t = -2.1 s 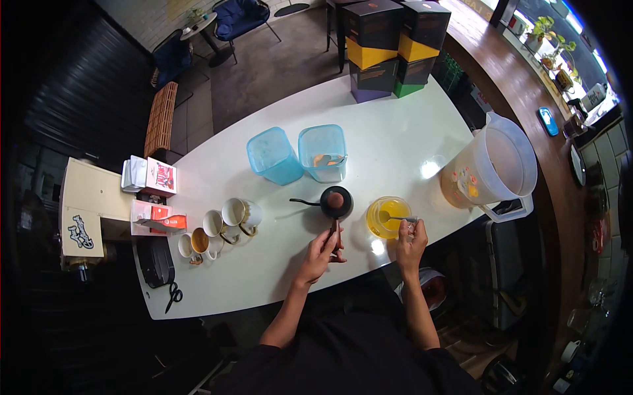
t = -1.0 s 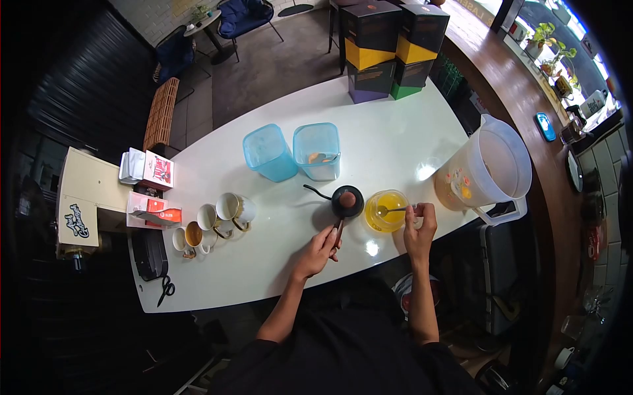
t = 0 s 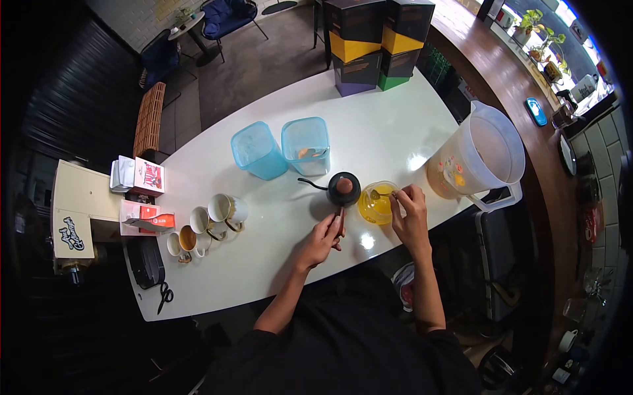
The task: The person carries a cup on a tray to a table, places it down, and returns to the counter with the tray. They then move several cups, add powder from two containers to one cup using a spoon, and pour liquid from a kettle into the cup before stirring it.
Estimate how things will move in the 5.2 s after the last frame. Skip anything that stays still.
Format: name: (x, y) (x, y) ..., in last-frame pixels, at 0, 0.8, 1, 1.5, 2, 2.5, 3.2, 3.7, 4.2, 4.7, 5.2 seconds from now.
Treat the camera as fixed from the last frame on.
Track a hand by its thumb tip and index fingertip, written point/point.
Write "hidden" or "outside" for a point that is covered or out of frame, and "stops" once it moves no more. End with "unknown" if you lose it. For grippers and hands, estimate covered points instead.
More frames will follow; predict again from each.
small metal spoon: (384, 196) (394, 202) (391, 205) (392, 201) (384, 202) (400, 198) stops
blue container with teal powder: (258, 151) (258, 151) (258, 151) (258, 151) (258, 151) (265, 153) (267, 165) (264, 157) (261, 140) stops
blue container with orange powder: (306, 146) (306, 146) (306, 146) (306, 146) (306, 146) (306, 146) (305, 153) (311, 147) (315, 139) stops
left hand: (338, 218)/(347, 215) (339, 218)/(347, 216) (334, 219)/(343, 220) (285, 221)/(287, 208) (257, 172)/(247, 151) (267, 174)/(267, 171) (270, 187)/(271, 186) (269, 178)/(269, 176) (272, 160)/(268, 149) (253, 204)/(250, 197) (226, 241)/(225, 231)
right hand: (393, 197)/(395, 194) (404, 196)/(408, 197) (404, 197)/(409, 196) (405, 181)/(415, 175) (376, 179)/(379, 178) (316, 172)/(322, 109) (309, 175)/(311, 121) (305, 167)/(320, 118) (303, 160)/(328, 109) (344, 163)/(346, 166) (271, 222)/(278, 223)

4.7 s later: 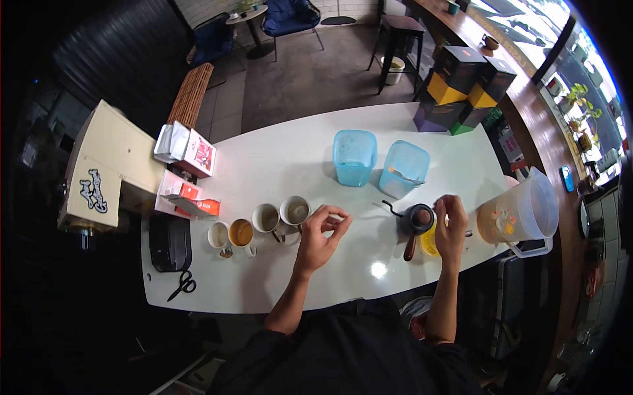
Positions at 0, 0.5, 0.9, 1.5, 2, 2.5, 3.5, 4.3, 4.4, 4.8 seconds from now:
black gooseneck kettle: (417, 219) (417, 219) (417, 219) (417, 219) (402, 220) (392, 217) stops
white mug with gold handle: (295, 211) (295, 211) (295, 211) (295, 212) (299, 213) (315, 220) stops
left hand: (347, 216)/(343, 208) (297, 246)/(295, 236) (297, 242)/(285, 230) (307, 229)/(306, 228) (309, 231)/(309, 233) (323, 240)/(322, 241) (282, 235)/(280, 236) (318, 240)/(300, 225) (322, 239)/(299, 222) (328, 234)/(295, 211)
right hand: (439, 198)/(440, 201) (354, 237)/(360, 239) (381, 233)/(385, 234) (406, 243)/(434, 215) (399, 248)/(420, 213) (391, 239)/(407, 208) stops

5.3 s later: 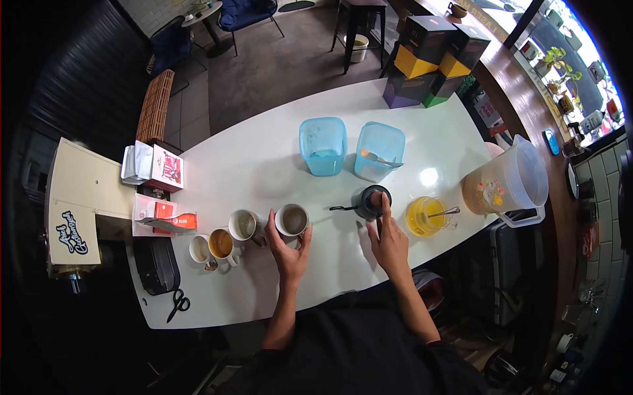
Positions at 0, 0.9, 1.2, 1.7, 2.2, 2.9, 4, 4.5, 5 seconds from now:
long metal spoon: (386, 162) (388, 157) (387, 154) (388, 154) (405, 153) (412, 154) (427, 149) (416, 143) (362, 161)
left hand: (310, 226)/(273, 208) (312, 222)/(281, 209) (313, 222)/(281, 209) (313, 221)/(282, 209) (313, 222)/(282, 209) (315, 220)/(286, 204) (315, 218)/(283, 198) (309, 160)/(305, 146) (314, 173)/(311, 169)
right hand: (372, 223)/(390, 192) (399, 151)/(406, 166) (397, 150)/(400, 152) (400, 144)/(399, 146) (430, 146)/(423, 149) (444, 157)/(435, 156) (466, 162)/(456, 156) (464, 155)/(453, 146) (408, 166)/(397, 160)

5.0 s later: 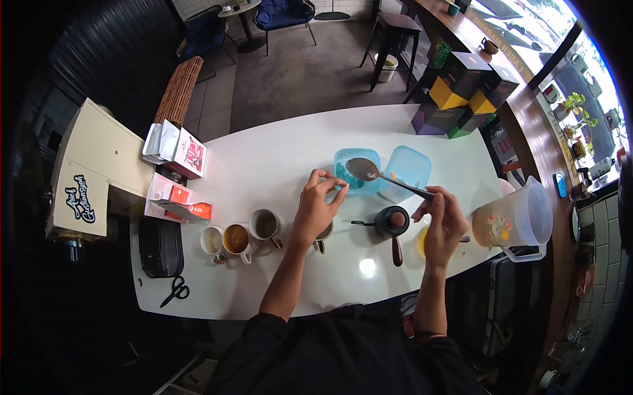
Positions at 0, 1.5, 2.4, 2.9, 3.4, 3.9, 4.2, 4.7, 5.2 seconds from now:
long metal spoon: (395, 182) (371, 191) (386, 191) (404, 187) (408, 191) (378, 209) (369, 215) stops
left hand: (344, 185)/(341, 181) (350, 201)/(341, 164) (348, 193)/(340, 160) (346, 173)/(342, 153) (332, 207)/(317, 180) (333, 235)/(299, 208) (333, 230)/(309, 207) stops
right hand: (437, 193)/(427, 186) (383, 191)/(380, 188) (413, 196)/(405, 193) (445, 199)/(433, 196) (456, 203)/(441, 198) (435, 209)/(418, 208) (422, 212)/(407, 211) stops

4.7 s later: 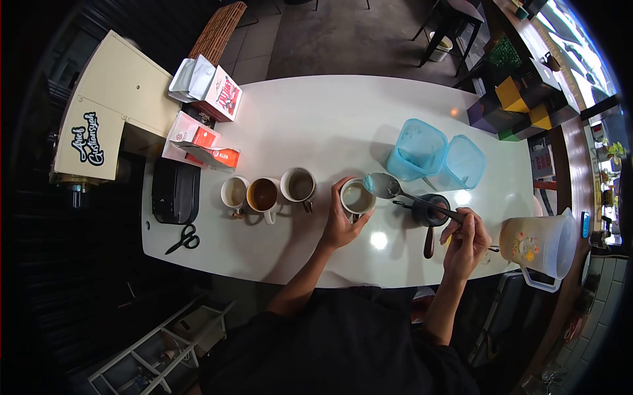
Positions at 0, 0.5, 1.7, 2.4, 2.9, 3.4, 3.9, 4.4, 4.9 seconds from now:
black gooseneck kettle: (429, 210) (429, 210) (429, 210) (429, 210) (429, 210) (431, 211) (431, 214) (441, 221) (443, 219)
long metal spoon: (416, 199) (416, 199) (421, 199) (436, 172) (429, 168) stops
white mug with gold handle: (357, 197) (354, 200) (359, 200) (364, 204) (372, 205) (378, 209) (380, 221) (384, 237) (386, 236)
left hand: (371, 207)/(353, 176) (371, 207)/(353, 175) (371, 206)/(353, 175) (372, 206)/(354, 175) (373, 207)/(355, 175) (374, 211)/(362, 176) (378, 229)/(376, 191) (384, 249)/(386, 211) (386, 248)/(385, 211)
right hand: (471, 214)/(456, 207) (472, 216)/(456, 207) (474, 215)/(460, 208) (456, 176)/(450, 172) (451, 220)/(461, 204) (423, 234)/(446, 205) (426, 237)/(450, 208) (438, 248)/(448, 219) (440, 251)/(443, 223)

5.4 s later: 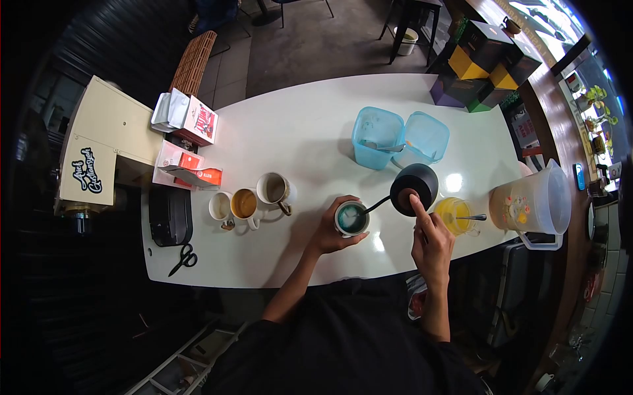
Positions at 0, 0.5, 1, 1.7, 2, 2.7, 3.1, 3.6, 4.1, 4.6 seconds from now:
black gooseneck kettle: (413, 190) (417, 190) (401, 191) (414, 195) (400, 194) (406, 198) (415, 189) (399, 191) (405, 195) (419, 191)
right hand: (421, 225)/(414, 193) (424, 226)/(416, 195) (412, 225)/(401, 195) (422, 228)/(411, 200) (409, 227)/(398, 198) (416, 230)/(404, 200) (419, 223)/(411, 191) (411, 224)/(396, 194) (418, 228)/(404, 198) (426, 224)/(417, 192)

